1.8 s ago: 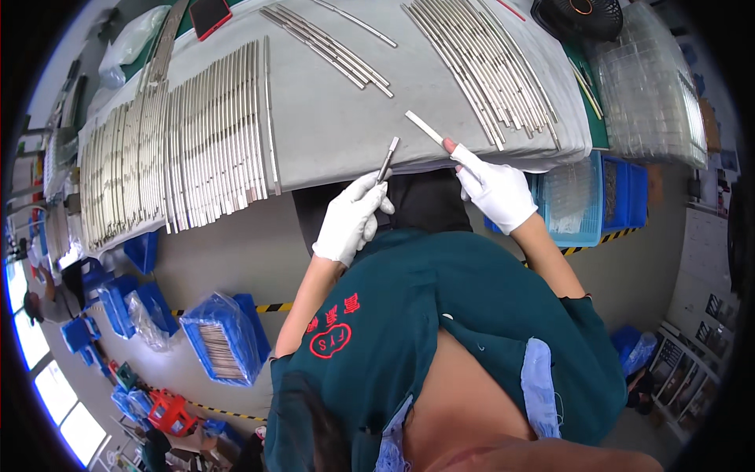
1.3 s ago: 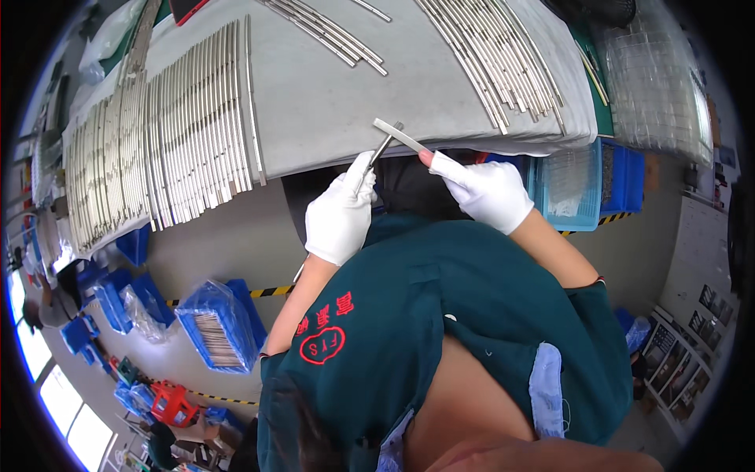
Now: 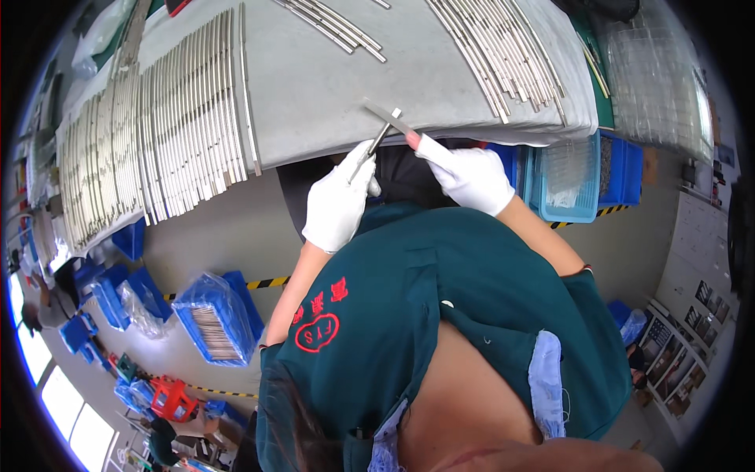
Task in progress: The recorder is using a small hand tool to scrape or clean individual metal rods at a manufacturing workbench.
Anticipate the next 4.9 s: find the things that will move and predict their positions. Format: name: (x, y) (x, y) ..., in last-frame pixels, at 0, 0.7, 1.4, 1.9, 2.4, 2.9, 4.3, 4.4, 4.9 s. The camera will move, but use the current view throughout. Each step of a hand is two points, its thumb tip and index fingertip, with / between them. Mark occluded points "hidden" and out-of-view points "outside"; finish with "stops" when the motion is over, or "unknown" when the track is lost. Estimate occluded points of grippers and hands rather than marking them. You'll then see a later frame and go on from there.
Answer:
flat metal hand file: (399, 125) (414, 134) (406, 116) (469, 134) (596, 84) (575, 61) (418, 130) (412, 140) (406, 133)
slim steel rod: (361, 165) (359, 172) (361, 167) (383, 155) (547, 47) hidden hidden hidden hidden
slim steel rod: (379, 1) (379, 1) (379, 1) (379, 1) outside hidden (357, 184) (363, 182) (365, 176)
left hand: (370, 166)/(370, 145) (370, 167)/(371, 145) (368, 165)/(369, 142) (425, 163)/(440, 131) outside unknown
right hand: (436, 158)/(411, 135) (442, 160)/(421, 136) (433, 153)/(417, 124) (495, 135)/(476, 140) (581, 107)/(575, 97) (567, 79)/(571, 72) (453, 165)/(437, 137) (450, 171)/(429, 149) (446, 162)/(424, 145)

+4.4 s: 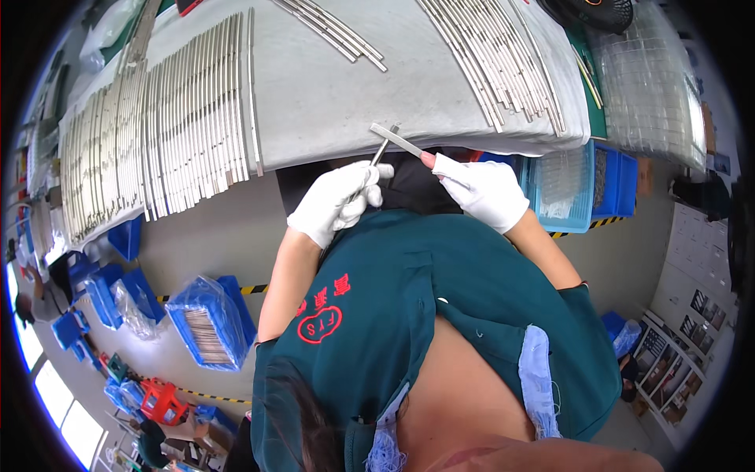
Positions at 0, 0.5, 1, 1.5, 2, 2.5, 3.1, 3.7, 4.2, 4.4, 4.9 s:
flat metal hand file: (409, 147) (403, 141) (399, 136) (405, 147) (387, 121) (422, 128) (388, 115) (415, 109) (387, 142) (387, 147) (383, 165)
slim steel rod: (361, 186) (363, 182) (359, 182) (364, 180) (362, 177) (368, 163) (353, 156) (358, 173) (358, 184) (357, 184) (337, 205)
left hand: (370, 168)/(385, 175) (374, 169)/(377, 153) (371, 168)/(375, 151) (372, 168)/(379, 152) (371, 165)/(378, 150) (370, 162)/(378, 146) (357, 151)/(354, 132) (363, 180)/(373, 154) (365, 181)/(371, 163) (366, 183)/(372, 166) (383, 197)/(389, 178)
right hand: (445, 178)/(426, 156) (442, 170)/(421, 153) (436, 170)/(415, 147) (439, 175)/(419, 154) (422, 161)/(402, 132) (442, 170)/(433, 144) (410, 156)/(397, 128) (428, 153)/(415, 153) (417, 176)/(404, 165) (415, 180)/(404, 169) (425, 194)/(411, 199)

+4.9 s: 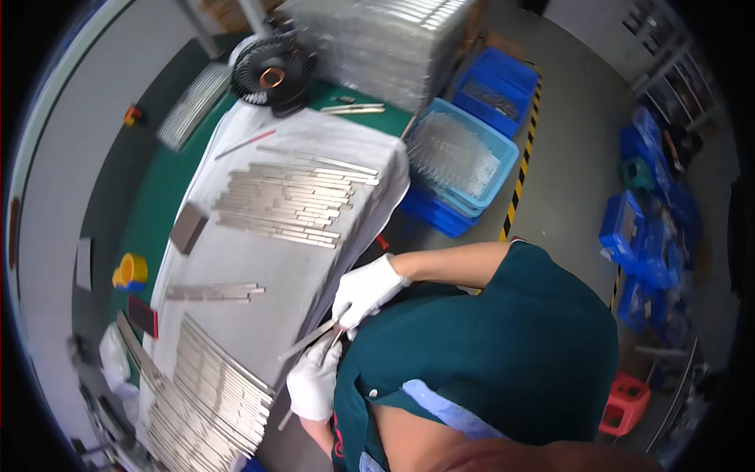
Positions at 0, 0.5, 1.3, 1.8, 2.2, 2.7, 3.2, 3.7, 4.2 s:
flat metal hand file: (309, 339) (343, 173) (357, 138) (303, 259) (315, 249) (317, 247) (305, 256) (319, 277) (303, 296)
slim steel rod: (313, 378) (286, 206) hidden hidden hidden hidden hidden hidden hidden
slim steel rod: (214, 286) (214, 286) (214, 286) (217, 286) (143, 312) (256, 306) (290, 354) (320, 338) (317, 337)
left hand: (336, 346)/(329, 334) (288, 323)/(265, 314) (237, 298)/(232, 285) (249, 280)/(251, 275) (115, 328)/(98, 305) (241, 291)/(230, 273) (272, 345)/(284, 336) (318, 325)/(329, 317) (319, 324)/(318, 313)
right hand: (342, 329)/(349, 333) (363, 202)/(362, 214) (377, 150)/(378, 139) (325, 276)/(330, 284) (335, 266)/(338, 280) (334, 268)/(335, 278) (330, 273)/(322, 277) (354, 277)/(330, 273) (347, 291)/(322, 296)

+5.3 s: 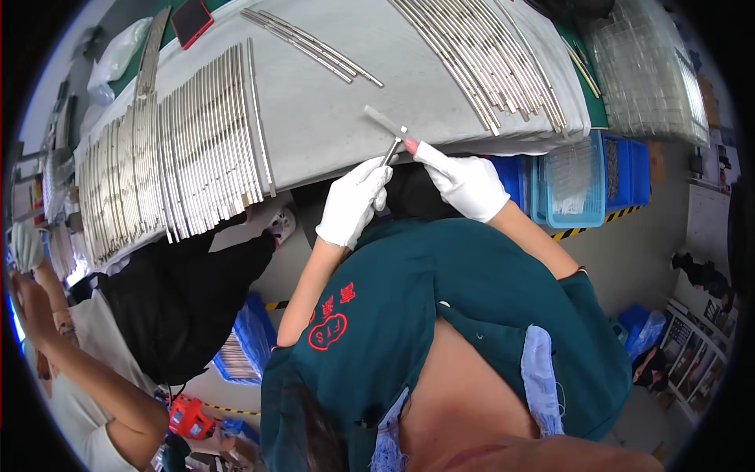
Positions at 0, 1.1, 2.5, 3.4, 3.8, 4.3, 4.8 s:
flat metal hand file: (396, 131) (434, 111) (466, 79) (423, 132) (408, 151) (408, 152) (393, 141)
slim steel rod: (297, 45) (297, 45) (281, 11) (363, 185) stops
left hand: (383, 171)/(391, 164) (394, 185)/(397, 175) outside (370, 164)/(385, 175) stops
right hand: (431, 167)/(410, 143) (452, 152)/(439, 139) (490, 130)/(484, 87) (450, 167)/(430, 140) (443, 181)/(421, 157) (445, 174)/(419, 158) (431, 171)/(406, 151)

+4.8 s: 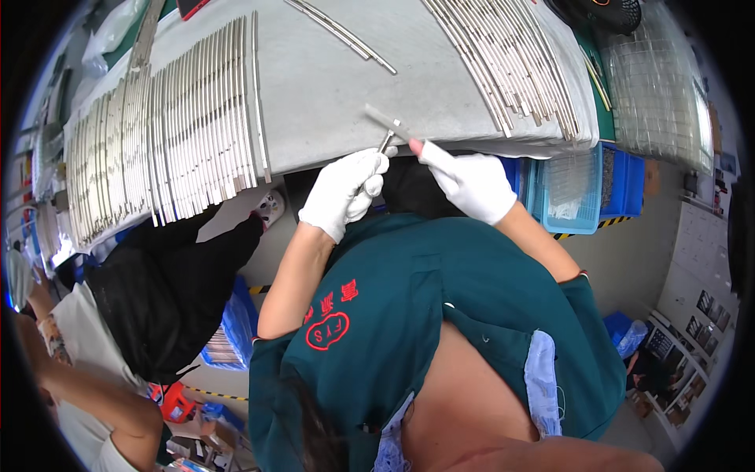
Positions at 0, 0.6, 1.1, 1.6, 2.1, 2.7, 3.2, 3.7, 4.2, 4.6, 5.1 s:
flat metal hand file: (399, 131) (399, 119) (402, 124) (445, 98) (587, 92) (533, 82) (527, 79) (496, 46) (418, 120) (410, 139) (394, 123)
slim steel rod: (366, 173) (370, 175) (370, 176) (376, 187) (475, 68) (509, 52) hidden hidden hidden hidden hidden
slim steel rod: (323, 24) (323, 24) (323, 24) (323, 24) (323, 24) (310, 18) outside (388, 98) (358, 187) (355, 178) (355, 175)
left hand: (374, 157)/(387, 163) (379, 159)/(389, 165) (380, 158)/(390, 161) (400, 179)/(405, 170) (359, 37)/(360, 19) (331, 50)/(338, 45) outside (400, 66)/(401, 69) (367, 163)/(382, 172) (365, 160)/(375, 162) (370, 161)/(374, 155)
right hand: (435, 165)/(412, 142) (432, 157)/(412, 132) (436, 164)/(417, 137) (460, 154)/(454, 121) (563, 126)/(545, 117) (531, 121)/(535, 105) (522, 130)/(527, 94) (507, 72)/(515, 65) (451, 154)/(434, 129) (451, 171)/(424, 146) (433, 160)/(407, 138)

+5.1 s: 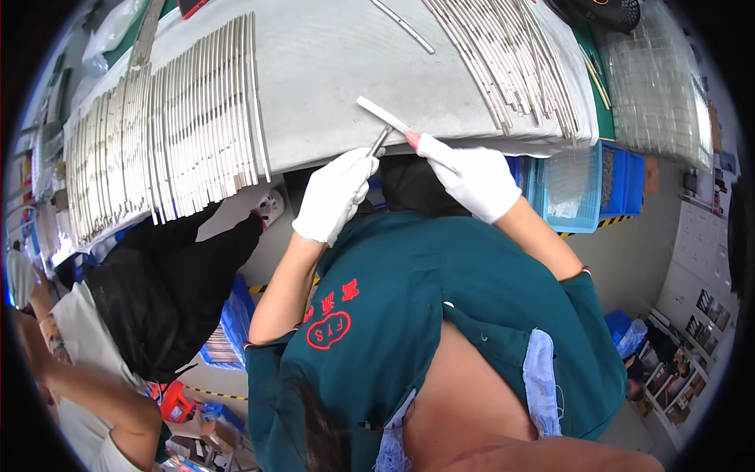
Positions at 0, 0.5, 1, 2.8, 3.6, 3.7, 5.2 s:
flat metal hand file: (395, 123) (408, 126) (391, 127) hidden (501, 57) (506, 54) (383, 130)
slim steel rod: (396, 18) (396, 18) (396, 18) (396, 18) outside outside (359, 179)
left hand: (371, 161)/(374, 155) (374, 165)/(377, 159) (367, 162)/(379, 164) (449, 169)/(447, 143) outside outside (371, 159)/(384, 158)
right hand: (434, 160)/(408, 138) (443, 166)/(426, 142) (435, 166)/(409, 143) (488, 154)/(467, 156) (518, 93)/(522, 77) (522, 91)/(526, 74) (436, 164)/(406, 141)

